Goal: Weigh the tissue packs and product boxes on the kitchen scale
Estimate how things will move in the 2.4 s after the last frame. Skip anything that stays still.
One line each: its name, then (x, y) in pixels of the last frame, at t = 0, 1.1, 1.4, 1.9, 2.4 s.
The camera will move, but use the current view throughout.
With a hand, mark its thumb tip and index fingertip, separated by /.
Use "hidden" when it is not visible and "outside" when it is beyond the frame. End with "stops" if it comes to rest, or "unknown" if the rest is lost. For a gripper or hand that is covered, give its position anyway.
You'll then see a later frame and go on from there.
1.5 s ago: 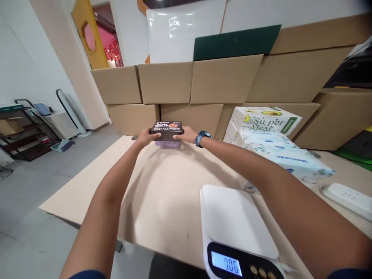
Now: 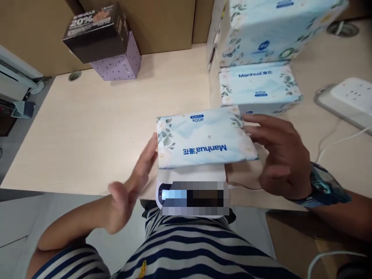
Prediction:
dark BUJI oat crisp box: (96, 33) (94, 41) (97, 41) (101, 43) (110, 35)
light blue Manhua tissue pack: (205, 138) hidden hidden hidden (206, 149)
left hand: (113, 178)/(159, 134) (84, 55)/(78, 55) (77, 44)/(79, 45) (81, 49)/(85, 52) (94, 50)/(96, 52)

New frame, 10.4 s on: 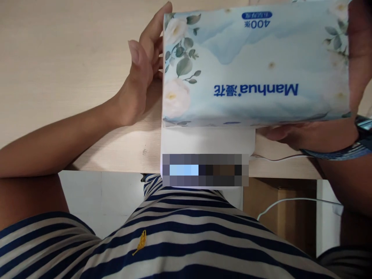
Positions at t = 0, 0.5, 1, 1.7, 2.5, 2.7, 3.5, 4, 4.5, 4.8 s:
light blue Manhua tissue pack: (256, 66) (254, 68) (238, 91) outside (92, 0) outside outside stops
light blue Manhua tissue pack: hidden hidden (255, 63) (255, 63) (255, 63) (255, 63) outside (211, 89) (228, 76) (235, 79)
left hand: (117, 75)/(196, 33) (148, 95)/(192, 65) (129, 97)/outside unknown

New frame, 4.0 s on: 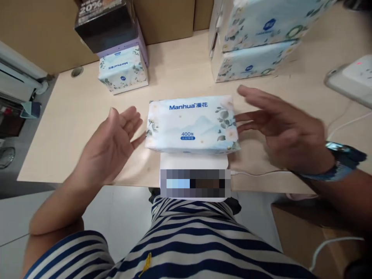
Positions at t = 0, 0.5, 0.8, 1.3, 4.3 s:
light blue Manhua tissue pack: (192, 124) (207, 114) (214, 115) (213, 118) (214, 128)
left hand: (111, 104)/(139, 102) (164, 146)/(162, 109) (167, 154)/(167, 116) (161, 160)/(165, 118) (160, 143)/(163, 120)
right hand: (284, 143)/(250, 97) (222, 160)/(241, 85) (223, 165)/(243, 97) (220, 164)/(238, 90) (228, 142)/(246, 85)

